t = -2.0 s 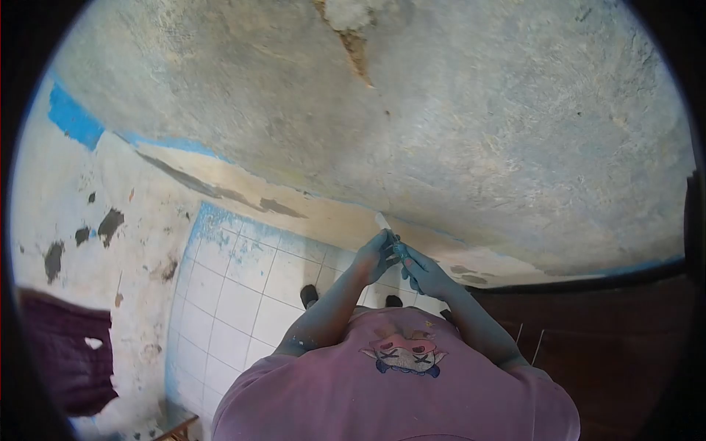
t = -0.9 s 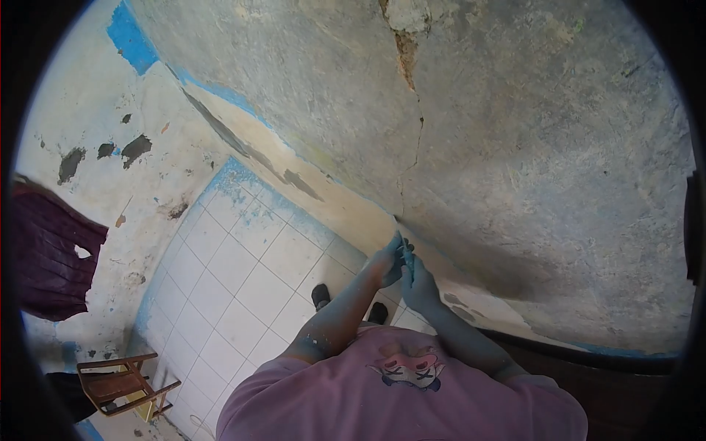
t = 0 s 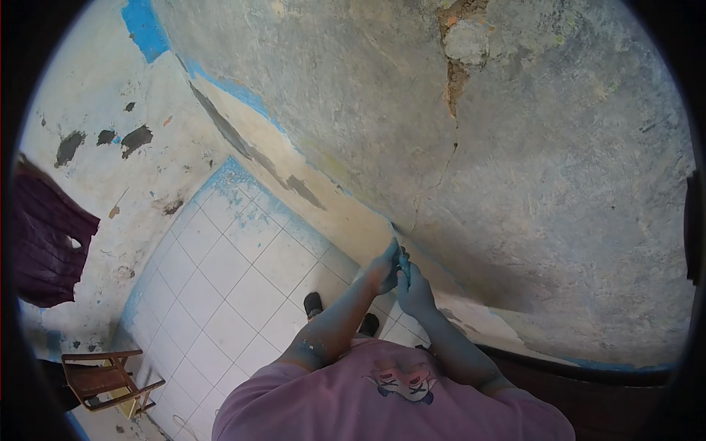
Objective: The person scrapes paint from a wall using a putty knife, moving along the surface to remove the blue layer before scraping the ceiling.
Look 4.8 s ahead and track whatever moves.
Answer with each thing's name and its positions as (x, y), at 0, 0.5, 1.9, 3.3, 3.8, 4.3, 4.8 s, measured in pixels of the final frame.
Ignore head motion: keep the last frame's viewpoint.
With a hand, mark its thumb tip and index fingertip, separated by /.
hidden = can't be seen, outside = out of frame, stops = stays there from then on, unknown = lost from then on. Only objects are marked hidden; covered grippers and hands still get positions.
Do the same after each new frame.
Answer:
left hand: (393, 239)/(405, 251) (383, 230)/(396, 243) (382, 227)/(395, 240) (393, 234)/(403, 250) (396, 238)/(405, 255) (386, 234)/(397, 250) (381, 229)/(389, 247)
right hand: (401, 274)/(404, 267) (392, 265)/(396, 257) (396, 262)/(397, 258) (403, 267)/(407, 261) (400, 269)/(404, 263) (386, 266)/(390, 260) (383, 263)/(389, 257)

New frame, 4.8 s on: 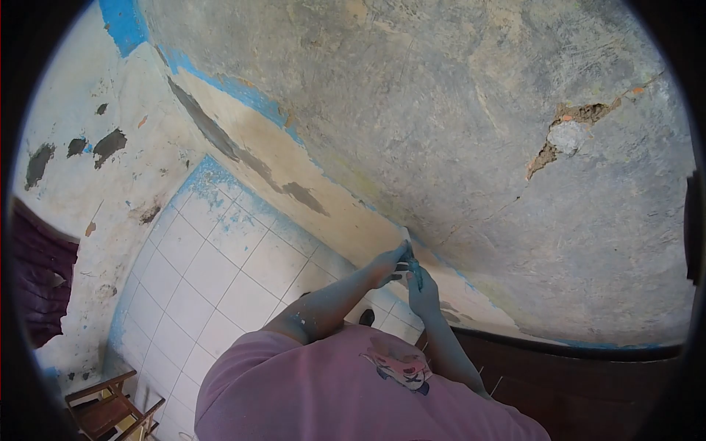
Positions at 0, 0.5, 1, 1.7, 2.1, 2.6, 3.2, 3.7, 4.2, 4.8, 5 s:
putty knife with teal handle: (413, 259) (422, 266) (420, 261) (385, 248) (326, 209) (296, 152) (282, 141) (268, 133) (261, 132) (245, 115) (245, 118)
left hand: (405, 242)/(412, 259) (415, 248)/(420, 266) (409, 246)/(416, 261) (380, 241)/(387, 255) (318, 194)/(331, 202) (286, 141)/(300, 148) (271, 129)/(284, 137) (261, 117)/(275, 125) (260, 117)/(271, 126) (242, 101)/(253, 110) (244, 102)/(253, 115)
right hand: (412, 276)/(414, 269) (420, 279)/(422, 271) (416, 274)/(418, 268) (384, 267)/(383, 264) (323, 238)/(326, 222) (300, 179)/(307, 165) (276, 169)/(286, 152) (261, 156)/(273, 131) (249, 150)/(268, 129) (233, 136)/(244, 129) (231, 139)/(244, 129)

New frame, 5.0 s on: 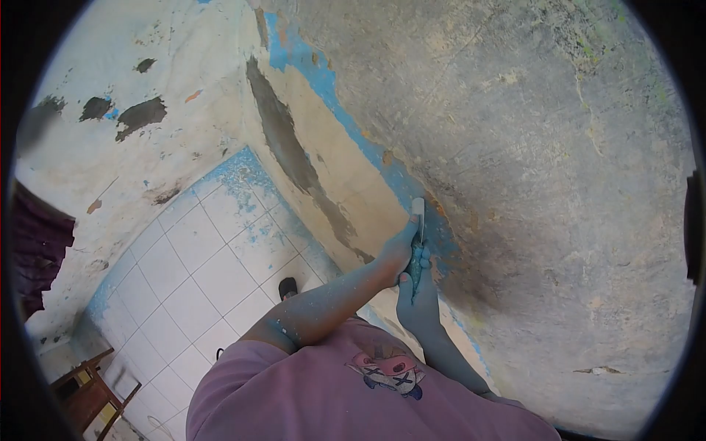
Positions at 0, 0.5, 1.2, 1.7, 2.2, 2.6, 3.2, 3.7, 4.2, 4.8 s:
putty knife with teal handle: (417, 245) (410, 239) (401, 220) (406, 227) (393, 227) (371, 182) (344, 142) (338, 143) (329, 141) (320, 125)
left hand: (413, 215)/(422, 239) (409, 208)/(418, 233) (395, 186)/(406, 211) (400, 189)/(413, 215) (391, 195)/(400, 219) (361, 155)/(374, 170) (336, 124)/(351, 140) (331, 122)/(339, 142) (323, 113)/(334, 135) (318, 103)/(328, 124)
right hand: (405, 275)/(414, 260) (397, 271)/(410, 253) (390, 253)/(402, 230) (390, 256)/(401, 231) (380, 258)/(387, 236) (370, 213)/(369, 203) (344, 168)/(353, 152) (328, 170)/(342, 152) (313, 164)/(330, 149) (305, 148)/(315, 144)

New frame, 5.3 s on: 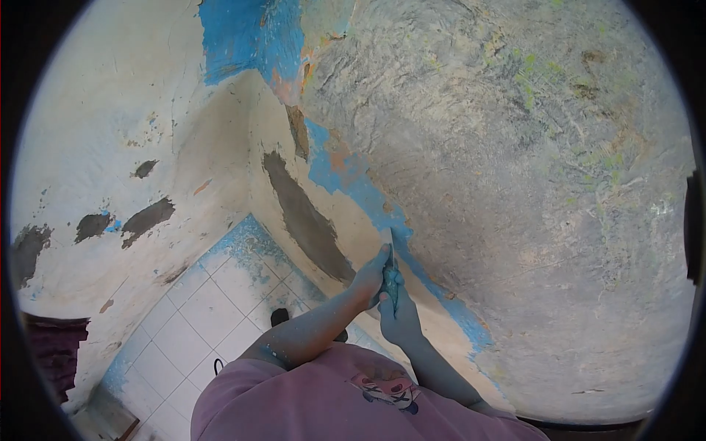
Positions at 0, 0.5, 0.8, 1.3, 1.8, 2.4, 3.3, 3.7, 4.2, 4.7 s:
putty knife with teal handle: (390, 270) (399, 265) (394, 264) (395, 263) (393, 259) (391, 269) (383, 262) (367, 238) (346, 220) (283, 181)
left hand: (385, 245)/(396, 264) (396, 239)/(404, 260) (391, 236)/(401, 258) (392, 232)/(402, 252) (387, 230)/(398, 252) (384, 240)/(396, 258) (377, 242)/(385, 262) (362, 222)/(373, 238) (342, 207)/(356, 221) (284, 182)/(287, 192)
right hand: (386, 295)/(388, 280) (389, 296)/(391, 279) (383, 294)/(392, 272) (383, 292)/(395, 266) (382, 290)/(390, 266) (382, 296)/(392, 273) (371, 292)/(379, 271) (361, 269)/(363, 252) (344, 246)/(342, 237) (271, 205)/(269, 205)

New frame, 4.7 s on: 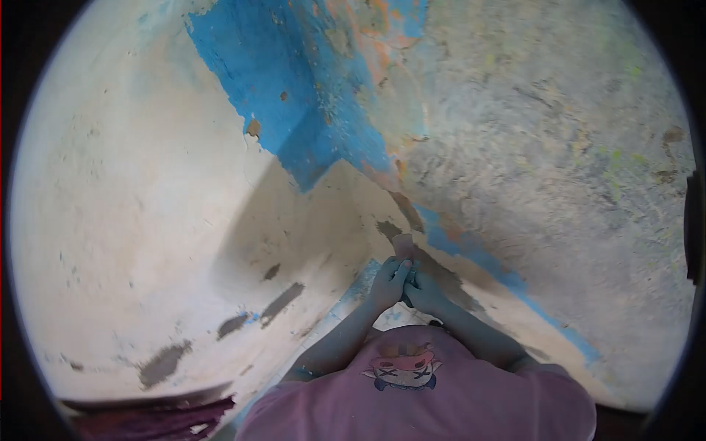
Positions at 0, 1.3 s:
putty knife with teal handle: (406, 259) (385, 208)
left hand: (408, 262)/(412, 266) (379, 199)/(395, 209)
right hand: (401, 284)/(399, 283) (384, 228)/(388, 212)

